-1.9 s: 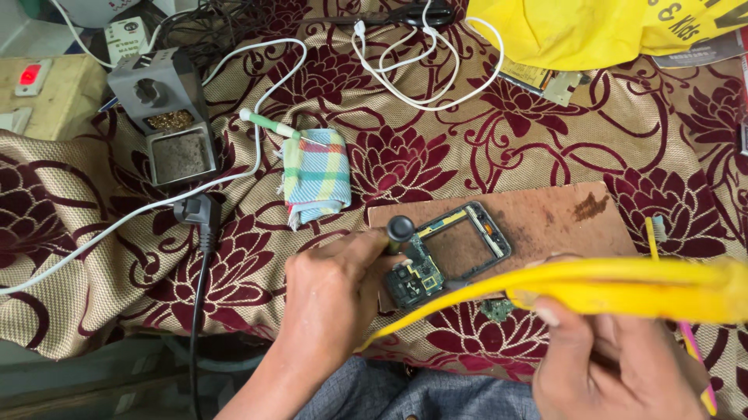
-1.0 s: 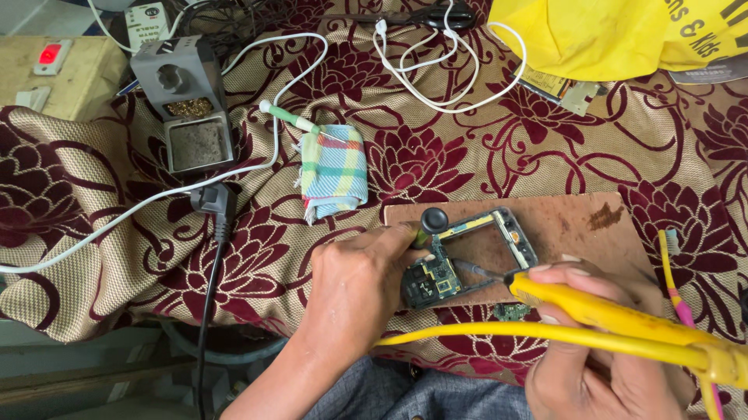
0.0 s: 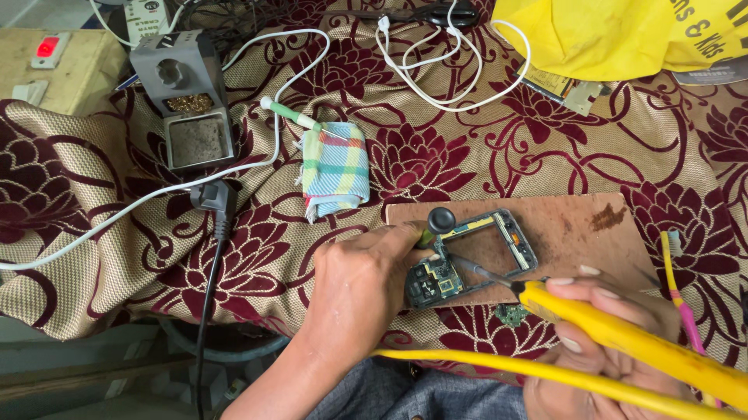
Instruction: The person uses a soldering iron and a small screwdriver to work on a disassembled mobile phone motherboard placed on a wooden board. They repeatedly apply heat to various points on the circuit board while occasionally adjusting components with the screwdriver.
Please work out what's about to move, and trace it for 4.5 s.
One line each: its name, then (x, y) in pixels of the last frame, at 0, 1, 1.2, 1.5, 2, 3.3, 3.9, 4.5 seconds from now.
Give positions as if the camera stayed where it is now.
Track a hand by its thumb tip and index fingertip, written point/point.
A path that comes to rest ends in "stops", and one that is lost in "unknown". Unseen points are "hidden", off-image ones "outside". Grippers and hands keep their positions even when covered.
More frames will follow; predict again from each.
yellow soldering iron: (598, 323) (604, 320) (606, 317) (606, 319) (603, 319) (596, 316) (601, 316) (617, 317)
small green screwdriver with black cap: (429, 233) (395, 213) (402, 236) (406, 226) (405, 225) (420, 234) stops
left hand: (420, 255)/(416, 237) (400, 231)/(410, 219) (406, 240)/(404, 229) (412, 236)/(418, 220) (411, 241)/(419, 225) (419, 250)/(415, 232) stops
right hand: (581, 324)/(614, 271) (575, 305)/(588, 282) (575, 303)/(593, 280) (576, 305)/(594, 280) (573, 304)/(590, 282) (580, 306)/(592, 281) (587, 305)/(601, 281) (596, 312)/(621, 295)

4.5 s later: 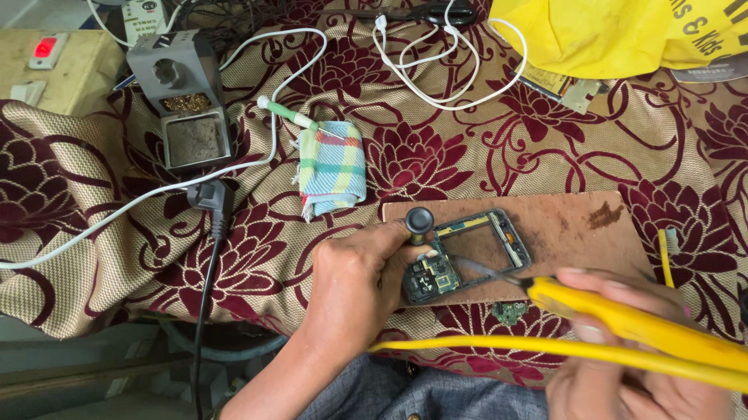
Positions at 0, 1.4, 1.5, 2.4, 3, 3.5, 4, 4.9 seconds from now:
yellow soldering iron: (610, 315) (610, 312) (610, 310) (664, 309) (673, 298) (673, 278) (682, 283) (682, 280)
small green screwdriver with black cap: (417, 234) (419, 233) (420, 235) (423, 237) (429, 241) (431, 244) (437, 248) (441, 254)
left hand: (415, 251)/(414, 233) (418, 250)/(413, 231) (419, 250)/(413, 232) (428, 253)/(417, 237) (431, 256)/(419, 240) (432, 257)/(421, 244) (432, 262)/(429, 243) (438, 265)/(440, 245)
right hand: (589, 310)/(614, 294) (582, 311)/(614, 306) (579, 301)/(621, 291) (670, 318)/(682, 297) (682, 307)/(690, 287) (691, 290)/(696, 269) (697, 291)/(700, 272) (697, 289)/(700, 270)

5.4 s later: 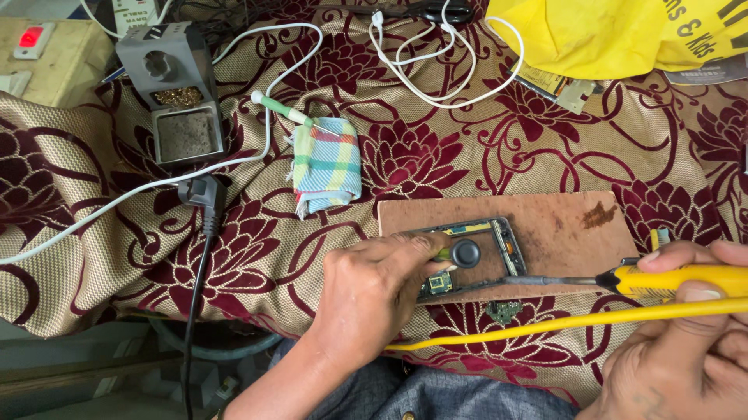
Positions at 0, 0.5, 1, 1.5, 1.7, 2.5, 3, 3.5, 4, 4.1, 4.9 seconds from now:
yellow soldering iron: (671, 281) (655, 283) (652, 288) (679, 290) (679, 295) (656, 286) (687, 305) (703, 321) (679, 301) (679, 300) (692, 322)
small green screwdriver with black cap: (443, 254) (446, 257) (446, 255) (450, 259) (449, 259) (455, 264) (460, 268) (462, 271) stops
right hand: (704, 290)/(701, 269) (645, 277)/(664, 276) (627, 286)/(655, 275) (684, 284)/(684, 279) (702, 288)/(690, 285) (651, 290)/(675, 279) (731, 300)/(710, 291) (745, 328)/(695, 314) (718, 314)/(655, 310) (719, 312)/(655, 311) (724, 330)/(681, 314)

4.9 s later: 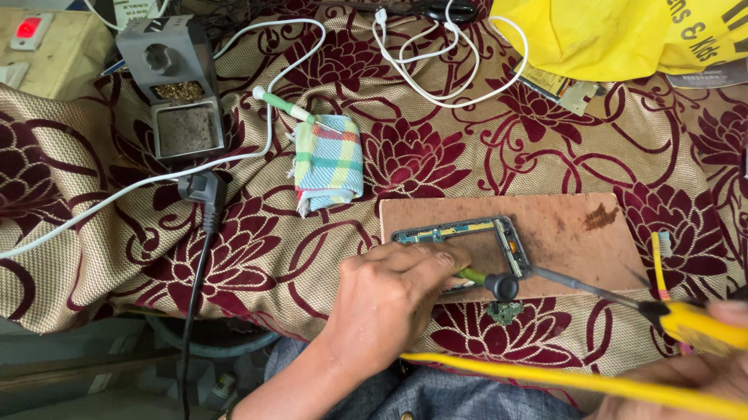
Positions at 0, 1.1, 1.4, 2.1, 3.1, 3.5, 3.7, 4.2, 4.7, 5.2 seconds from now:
yellow soldering iron: (699, 328) (657, 302) (668, 317) (651, 320) (619, 342) (617, 335) (613, 330) (611, 305) stops
small green screwdriver with black cap: (472, 275) (469, 273) (470, 273) (467, 269) (425, 231) (427, 231) (427, 234) (423, 231) (368, 237) (388, 231)
left hand: (445, 275)/(458, 256) (441, 278)/(457, 255) (441, 279)/(457, 256) (443, 276)/(456, 253) (426, 242)/(425, 222) (430, 245)/(426, 224) (430, 245)/(427, 225) (429, 246)/(426, 226) (377, 240)/(373, 219) (392, 249)/(397, 226)
right hand: (732, 336)/(687, 319) (688, 326)/(702, 306) (688, 329)/(705, 308) (679, 331)/(702, 310) (595, 324)/(630, 312) (595, 323)/(644, 313) (584, 320)/(621, 319) (581, 297)/(630, 266) (573, 294)/(626, 257) (581, 295)/(625, 280)

